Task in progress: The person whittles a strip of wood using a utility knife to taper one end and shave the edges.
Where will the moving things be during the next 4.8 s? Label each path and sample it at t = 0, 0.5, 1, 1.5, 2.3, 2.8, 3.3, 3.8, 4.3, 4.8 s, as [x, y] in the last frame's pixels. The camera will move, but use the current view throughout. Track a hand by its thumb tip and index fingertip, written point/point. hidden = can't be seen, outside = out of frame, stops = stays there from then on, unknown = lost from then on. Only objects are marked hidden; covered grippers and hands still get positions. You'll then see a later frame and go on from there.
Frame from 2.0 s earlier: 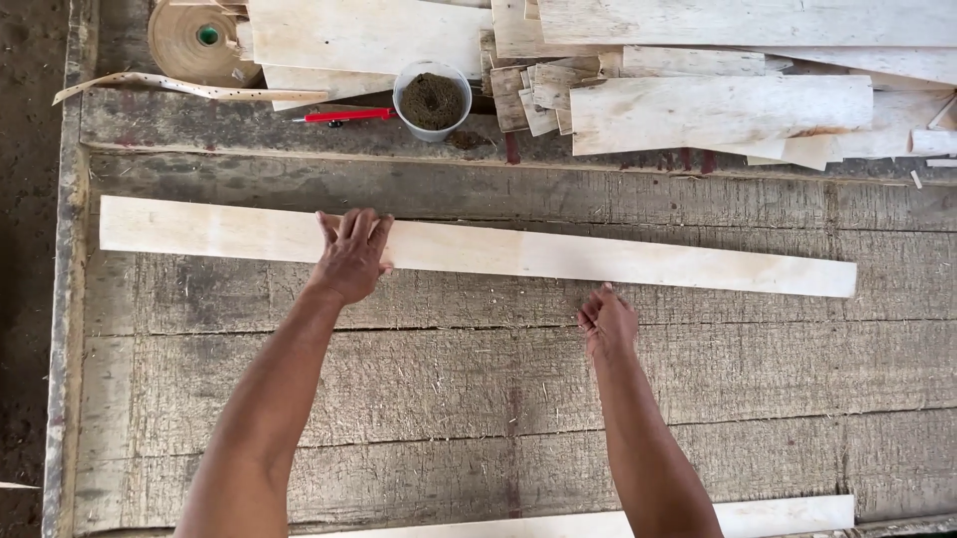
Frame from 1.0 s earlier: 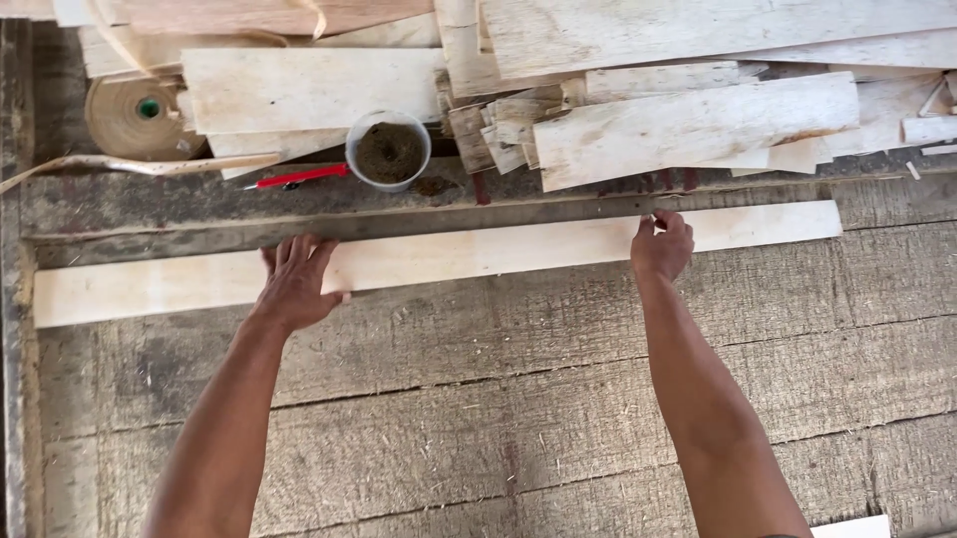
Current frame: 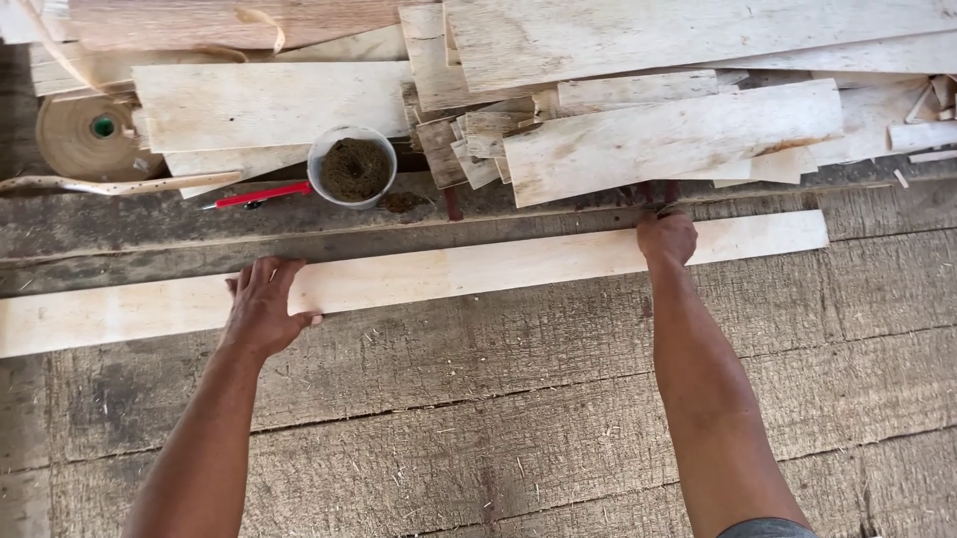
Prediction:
long pale veneer strip: [416, 275] [413, 275] [417, 276] [429, 272] [409, 248] [411, 248] [430, 245] [423, 248] stops
red utility knife: [260, 196] [260, 196] [260, 196] [260, 196] [260, 196] [260, 196] [260, 196] [260, 196] [261, 209] [411, 234]
left hand: [316, 318]/[303, 264] [315, 316]/[304, 264] [318, 316]/[305, 266] [322, 312]/[308, 262] [307, 287]/[294, 247] [311, 279]/[299, 241] [323, 297]/[297, 249] stops
right hand: [650, 216]/[650, 234] [655, 225]/[659, 229] [654, 218]/[660, 221] [613, 204]/[623, 195] [560, 256]/[565, 234] [560, 252]/[562, 227] [558, 255]/[562, 228] [288, 266]/[291, 220] [245, 214]/[256, 201] [397, 235]/[423, 226]

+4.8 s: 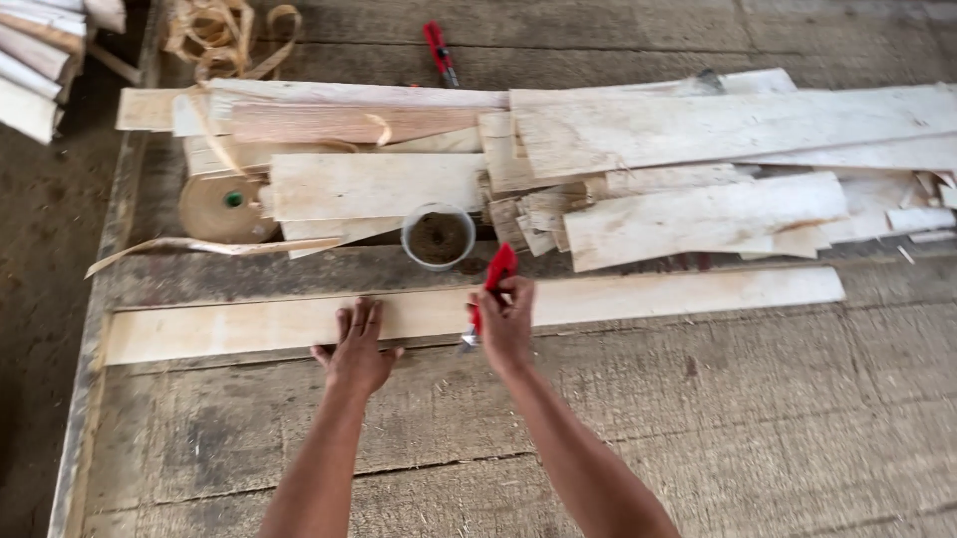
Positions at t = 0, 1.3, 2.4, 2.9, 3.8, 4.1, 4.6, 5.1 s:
red utility knife: [489, 291] [641, 258] [412, 120] [331, 97] [37, 429] [269, 304] [393, 412] [551, 531]
pinkish wood strip: [396, 123] [396, 123] [377, 116] [308, 93] [30, 414] [139, 405] [185, 477] outside
wide whitish veneer sheet with brown stain: [706, 218] [697, 186] [703, 192] stops
left hand: [403, 348]/[380, 301] [404, 343]/[381, 295] [386, 338]/[345, 288] [384, 345]/[360, 297] [139, 306]/[183, 314] [134, 359]/[207, 350] [159, 491]/[193, 474] outside
right hand: [479, 292]/[501, 285] [624, 242]/[632, 244] [402, 130]/[400, 108] [310, 91]/[313, 88] outside [237, 280]/[245, 274] [352, 385]/[384, 382] [512, 496]/[546, 505]

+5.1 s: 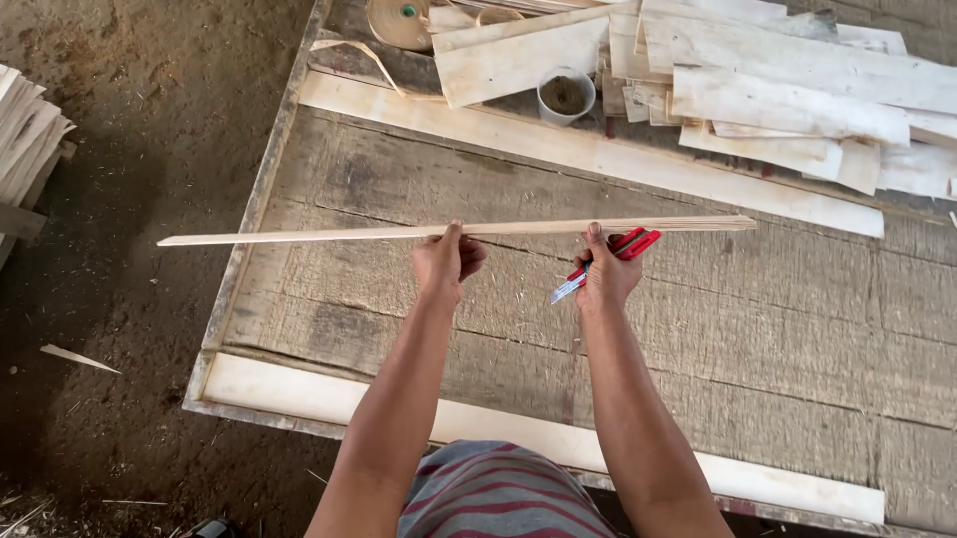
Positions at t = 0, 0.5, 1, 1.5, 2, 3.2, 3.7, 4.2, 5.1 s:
red utility knife: [606, 262] [645, 323] [598, 336] [574, 325] [588, 337] [688, 377] [700, 354] [710, 331] [684, 317]
pinkish wood strip: [464, 230] [505, 277] [504, 300] [495, 292] [493, 293] [494, 278] [528, 276] [566, 280] [547, 273]
left hand: [458, 221]/[464, 240] [507, 281]/[513, 295] [486, 338]/[475, 300] [484, 332]/[476, 294] [491, 315]/[505, 283] [552, 323]/[572, 296] [666, 318]/[675, 291] [682, 305]/[685, 279] [671, 304]/[678, 284]
right hand: [588, 225]/[608, 242] [629, 291]/[648, 304] [585, 349]/[602, 311] [573, 339]/[579, 303] [578, 343]/[576, 331] [666, 387]/[676, 380] [695, 371]/[696, 367] [710, 350]/[702, 341] [683, 347]/[682, 336]

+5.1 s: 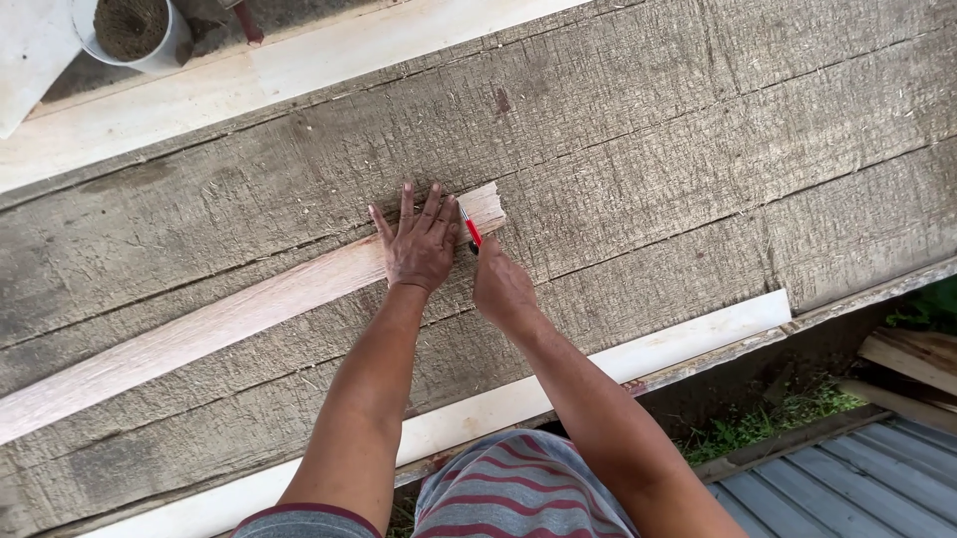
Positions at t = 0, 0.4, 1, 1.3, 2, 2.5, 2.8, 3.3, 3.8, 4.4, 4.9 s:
red utility knife: [474, 236] [497, 284] [470, 231] [471, 231] [477, 251] [496, 282] [471, 235] [474, 226] [472, 229] [485, 258] [488, 264]
left hand: [457, 225]/[455, 193] [450, 226]/[452, 194] [460, 237]/[449, 197] [459, 238]/[448, 198] [459, 237]/[447, 197] [462, 235]/[451, 196] [462, 237]/[449, 198] [461, 237]/[452, 197] [463, 239]/[451, 198] [461, 236]/[450, 197] [462, 245]/[449, 202]
right hand: [484, 276]/[485, 257] [507, 296]/[497, 321] [472, 268]/[477, 257] [474, 266]/[479, 254] [483, 296]/[485, 278] [503, 313]/[503, 307] [478, 273]/[478, 264] [478, 263]/[484, 254] [475, 268]/[481, 256] [489, 304]/[497, 276] [491, 300]/[491, 292]

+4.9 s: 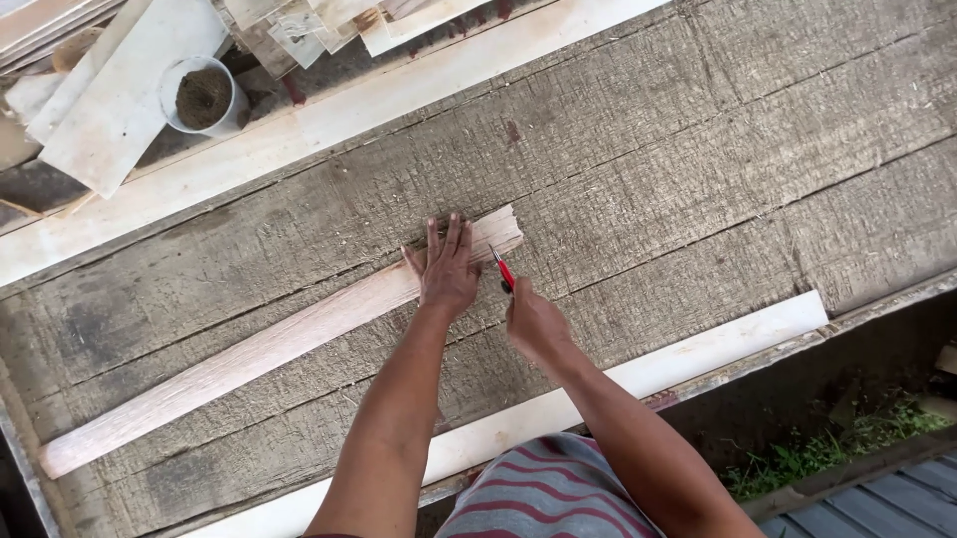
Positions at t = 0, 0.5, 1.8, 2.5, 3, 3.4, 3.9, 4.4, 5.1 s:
red utility knife: [505, 275] [491, 249] [496, 255] [494, 250] [502, 267] [514, 293] [492, 247] [490, 246] [505, 274]
pinkish wood strip: [289, 338] [291, 338] [283, 338] [282, 338] stops
right hand: [509, 308]/[510, 302] [497, 285]/[501, 278] [501, 280]/[504, 279] [499, 279]/[504, 274] [509, 304]/[512, 287] [520, 326]/[526, 310] [493, 273]/[502, 271] [493, 275]/[498, 273] [514, 313]/[513, 300]

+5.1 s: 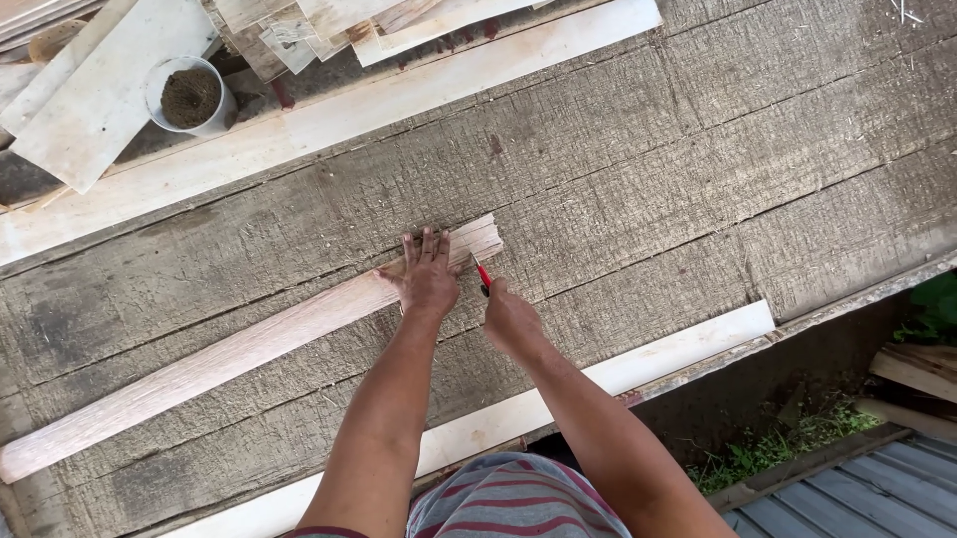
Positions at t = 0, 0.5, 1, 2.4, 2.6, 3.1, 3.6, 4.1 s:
red utility knife: [484, 279] [485, 277] [470, 253] [512, 295] [549, 278] [543, 283] [548, 298] [551, 297]
pinkish wood strip: [257, 342] [254, 343] [250, 341] [251, 353] [248, 361] [275, 388] [276, 411] [264, 413]
left hand: [456, 269]/[445, 235] [454, 271]/[444, 234] [452, 268]/[443, 235] [457, 274]/[446, 240] [465, 275]/[460, 256] [475, 303]/[483, 291] [491, 323]/[498, 312] [495, 321]/[494, 302]
right hand: [492, 316]/[491, 304] [489, 303]/[491, 301] [475, 279]/[479, 277] [506, 324]/[511, 324] [525, 284]/[532, 280] [518, 291]/[532, 282] [525, 310]/[530, 301] [521, 322]/[540, 303]

